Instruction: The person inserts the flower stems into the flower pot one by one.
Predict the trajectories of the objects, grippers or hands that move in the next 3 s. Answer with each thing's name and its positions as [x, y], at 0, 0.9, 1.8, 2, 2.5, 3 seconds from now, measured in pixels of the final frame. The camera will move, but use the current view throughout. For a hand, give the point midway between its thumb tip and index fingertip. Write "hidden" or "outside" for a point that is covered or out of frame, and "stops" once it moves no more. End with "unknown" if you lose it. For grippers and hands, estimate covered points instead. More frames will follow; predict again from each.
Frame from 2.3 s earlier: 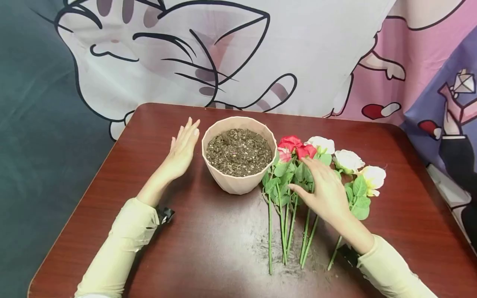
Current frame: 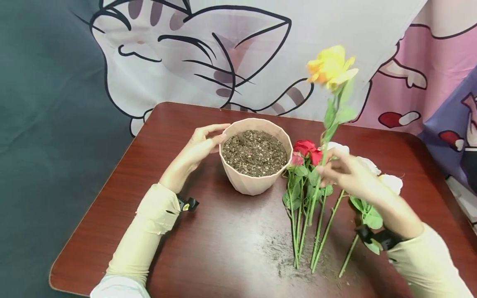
yellow rose: [326, 149] [308, 73] [255, 82] [250, 86] [257, 78] [248, 77]
right hand: [318, 169] [280, 105] [251, 117] [252, 118] [252, 118] [257, 112]

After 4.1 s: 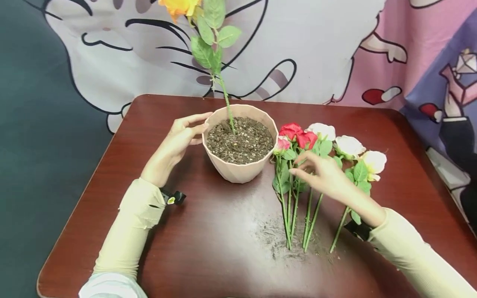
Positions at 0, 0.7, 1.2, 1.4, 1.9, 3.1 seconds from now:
pink rose: [281, 189] [281, 189] [282, 188] [286, 192] [306, 164] [316, 43]
right hand: [293, 170] [282, 190] [282, 194] [284, 192] [304, 176] [300, 60]

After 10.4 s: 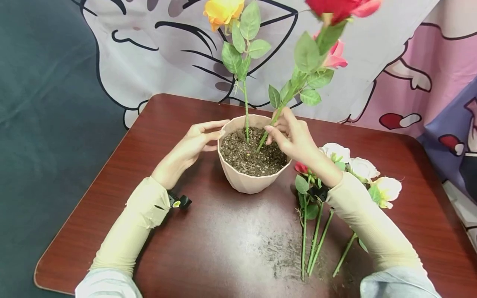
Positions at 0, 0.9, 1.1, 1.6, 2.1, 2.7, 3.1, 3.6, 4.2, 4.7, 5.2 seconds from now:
red rose: [298, 84] [268, 83] [266, 83] [270, 83] [269, 82] [270, 87] [269, 89] [276, 87] [277, 81] stops
right hand: [269, 124] [259, 129] [258, 130] [258, 131] [257, 131] [256, 136] [255, 139] [253, 140] [262, 126] [289, 129] [327, 172]

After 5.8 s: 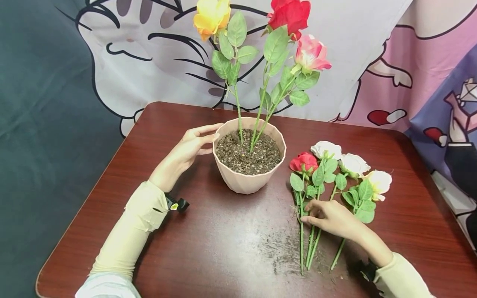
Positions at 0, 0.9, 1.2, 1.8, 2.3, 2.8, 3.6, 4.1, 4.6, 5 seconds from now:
red rose: [301, 209] [300, 216] [301, 211] [322, 174] [356, 106] [273, 98] [225, 107] [225, 103] [222, 102] [215, 100]
right hand: [304, 217] [300, 227] [301, 221] [317, 189] [325, 126] [258, 118] [228, 131] [227, 128] [227, 126] [241, 118]

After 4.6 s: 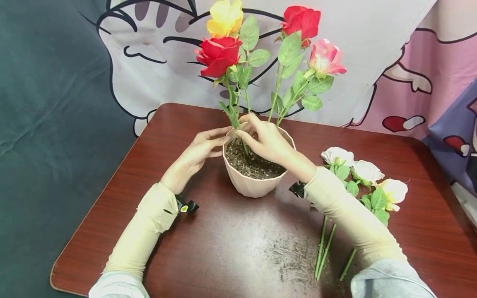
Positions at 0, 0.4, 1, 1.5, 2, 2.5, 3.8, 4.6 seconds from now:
white rose: [325, 219] [325, 219] [325, 219] [325, 219] [325, 219] [332, 197] [381, 144] [352, 95]
right hand: [238, 128] [252, 121] [329, 142] [350, 185] [329, 225] [325, 227] [354, 174] [309, 129]

